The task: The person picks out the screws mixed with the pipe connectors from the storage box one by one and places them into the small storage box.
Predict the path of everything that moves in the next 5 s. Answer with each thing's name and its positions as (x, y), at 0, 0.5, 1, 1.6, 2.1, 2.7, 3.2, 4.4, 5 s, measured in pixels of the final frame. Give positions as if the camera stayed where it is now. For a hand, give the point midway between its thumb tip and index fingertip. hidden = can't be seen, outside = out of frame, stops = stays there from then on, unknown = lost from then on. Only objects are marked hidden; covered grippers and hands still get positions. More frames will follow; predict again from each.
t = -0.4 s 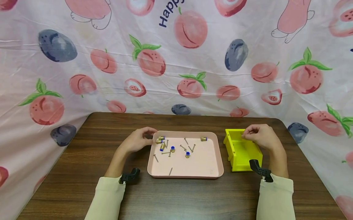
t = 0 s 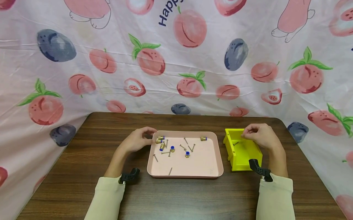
right hand: (236, 135) (228, 128) (217, 128) (203, 128) (193, 131) (187, 138) (188, 140) (189, 144) (189, 147)

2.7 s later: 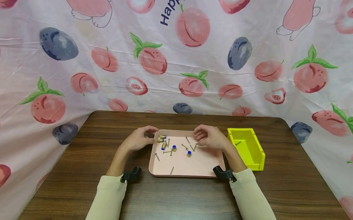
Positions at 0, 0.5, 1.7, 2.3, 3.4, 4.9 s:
brass screw: (195, 147) (195, 147) (195, 148) (195, 150) (195, 146) (210, 136)
right hand: (189, 138) (190, 140) (191, 145) (191, 148) (191, 145) (207, 136)

